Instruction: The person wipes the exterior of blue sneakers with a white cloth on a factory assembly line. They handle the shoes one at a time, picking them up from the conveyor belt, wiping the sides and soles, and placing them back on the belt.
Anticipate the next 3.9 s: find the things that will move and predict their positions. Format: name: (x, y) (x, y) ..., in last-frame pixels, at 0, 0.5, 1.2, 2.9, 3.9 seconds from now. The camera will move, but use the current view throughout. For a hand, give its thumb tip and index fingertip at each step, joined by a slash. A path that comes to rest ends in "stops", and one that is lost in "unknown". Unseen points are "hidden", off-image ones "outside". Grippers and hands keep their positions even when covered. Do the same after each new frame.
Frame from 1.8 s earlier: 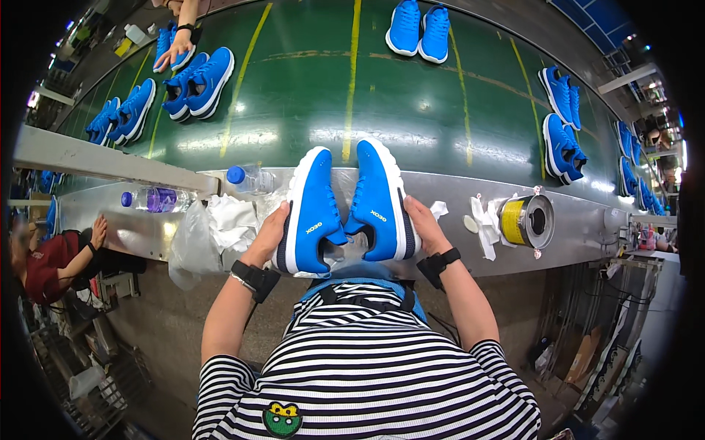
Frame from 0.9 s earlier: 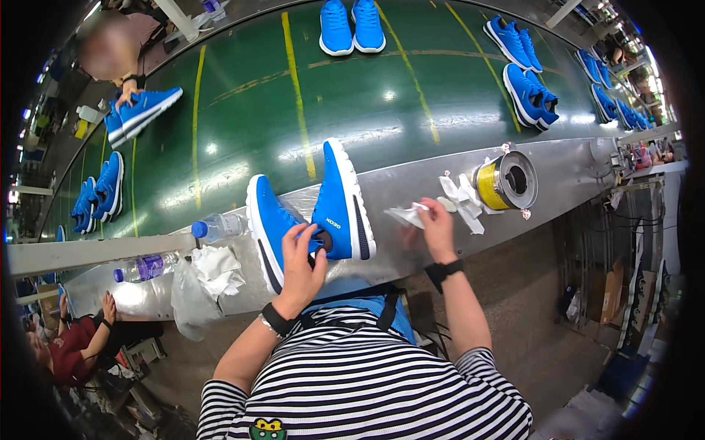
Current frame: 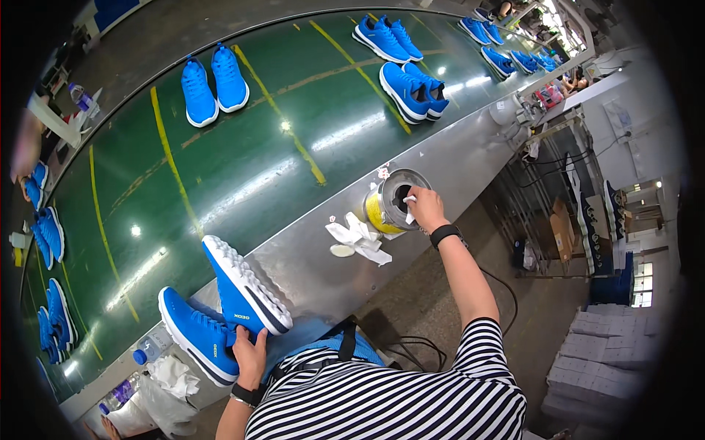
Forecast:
small white wiping cloth: (411, 206) (406, 200) (290, 292) (258, 260) (206, 313)
left hand: (266, 331)/(251, 331) (278, 325)/(260, 324) (286, 312)/(274, 310) (287, 317)/(278, 320) (257, 356)/(231, 344)
right hand: (409, 200)/(411, 197) (409, 198)/(409, 194) (287, 290)/(287, 281) (259, 254)/(261, 253) (214, 308)/(209, 303)

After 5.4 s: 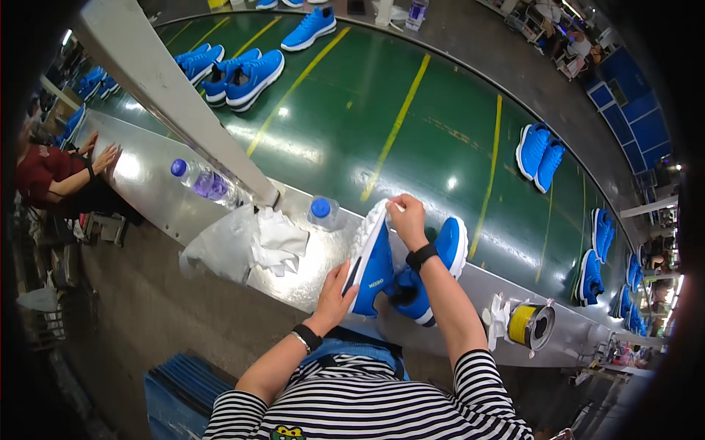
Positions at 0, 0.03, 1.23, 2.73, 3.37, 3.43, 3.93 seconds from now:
blue sneaker with white sole (first pair, left shoe): (371, 261) (372, 258) (363, 255) (428, 217) (451, 203) (455, 196) (482, 184)
blue sneaker with white sole (first pair, right shoe): (438, 264) (438, 264) (438, 264) (497, 252) (513, 236) (517, 228) (506, 203)
small white wiping cloth: (390, 206) (392, 204) (477, 307) hidden hidden hidden (483, 313)
left hand: (356, 288)/(347, 262) (356, 287)/(346, 261) (346, 268)/(341, 251) (423, 217)/(447, 227) (444, 188)/(470, 213) (448, 180)/(470, 204) (482, 190)/(466, 181)
right hand: (389, 204)/(391, 203) (388, 205)/(390, 204) (473, 307)/(478, 300) (506, 264)/(488, 246) (519, 245)/(499, 230) (523, 236)/(504, 221) (512, 229)/(509, 228)

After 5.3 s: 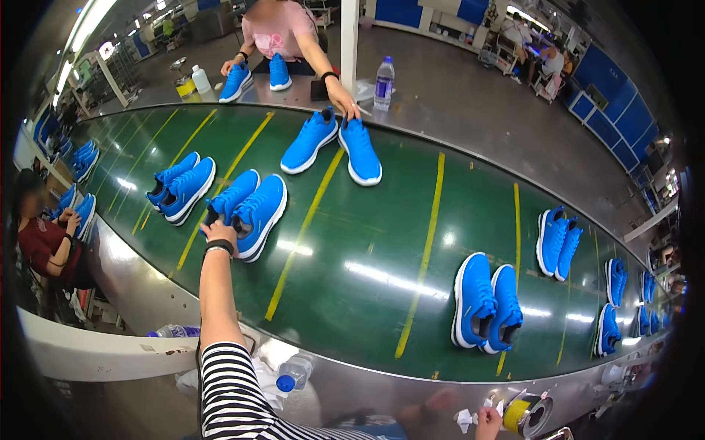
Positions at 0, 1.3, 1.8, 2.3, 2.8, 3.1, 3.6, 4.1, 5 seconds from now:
blue sneaker with white sole (second pair, left shoe): (231, 201) (355, 406) (340, 393) (345, 400) (341, 395) (340, 397) (339, 391) (331, 387) (338, 405)
blue sneaker with white sole (second pair, right shoe): (261, 216) (404, 406) (400, 407) (400, 413) (399, 411) (399, 414) (396, 417) (402, 421) (402, 421)
small white wiping cloth: (465, 419) (465, 419) (465, 419) (465, 419) (465, 419) (465, 419) (465, 419) (447, 424) (530, 416)
left hand: (233, 256)/(229, 237) outside/(354, 430) (323, 410)/(331, 399) (327, 418)/(334, 407) (324, 409)/(330, 399) (325, 410)/(331, 401) (314, 407)/(319, 396) (286, 389)/(283, 376) (344, 420)/(331, 386)
right hand: (480, 410)/(478, 410) outside/(424, 420) (402, 420)/(406, 406) (413, 422)/(402, 409) (412, 417)/(399, 408) (407, 419)/(395, 409) (399, 428)/(399, 421) (447, 416)/(448, 413) (532, 410)/(533, 407)

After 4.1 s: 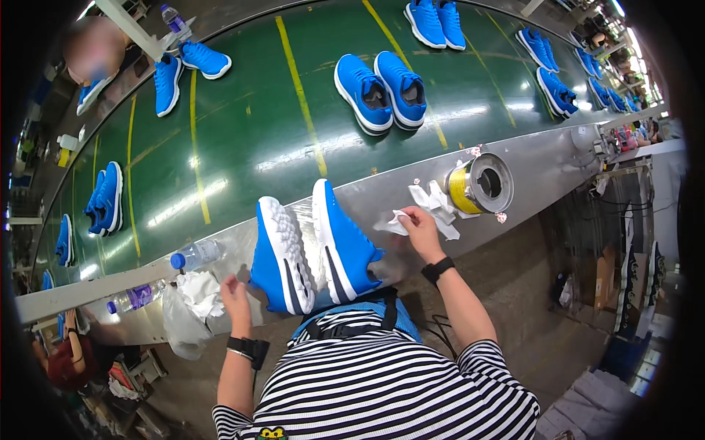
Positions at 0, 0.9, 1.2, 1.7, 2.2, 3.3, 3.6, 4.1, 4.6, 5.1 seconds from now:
blue sneaker with white sole (second pair, left shoe): (280, 256) (290, 266) (297, 263) (310, 258) (307, 260) (305, 261) (307, 260) (305, 261) (305, 261) (285, 259)
small white wiping cloth: (397, 223) (494, 180) (395, 214) (292, 208) (295, 226) (291, 215) (294, 216) (300, 231) (289, 215) (339, 255)
left hand: (243, 282)/(236, 274) (287, 272)/(264, 249) (295, 267)/(270, 243) (304, 269)/(280, 244) (302, 272)/(278, 246) (302, 272)/(277, 247) (303, 271)/(277, 245) (303, 273)/(278, 247) (303, 272)/(277, 248) (281, 266)/(253, 247)
right hand: (400, 219)/(398, 215) (497, 174)/(496, 171) (401, 201)/(396, 192) (294, 209)/(293, 207) (300, 222)/(298, 221) (299, 217)/(292, 217) (302, 215)/(295, 215) (305, 225)/(298, 225) (292, 215)/(288, 215) (339, 246)/(336, 242)

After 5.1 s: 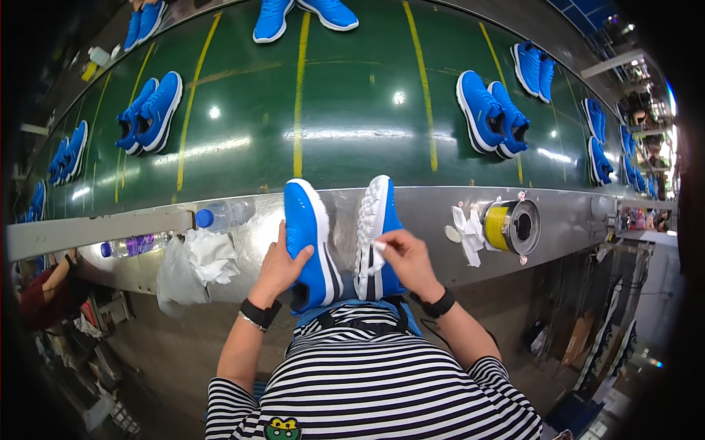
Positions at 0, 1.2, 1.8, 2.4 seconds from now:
blue sneaker with white sole (second pair, left shoe): (312, 243) (323, 220) stops
small white wiping cloth: (377, 256) (378, 217) (432, 228) (510, 226)
left hand: (310, 251)/(281, 221) (366, 277)/(360, 231) (363, 278)/(354, 231) (359, 279)/(352, 227)
right hand: (380, 248)/(378, 243) (384, 213)/(381, 211) (442, 225)/(441, 219) (512, 227)/(511, 225)

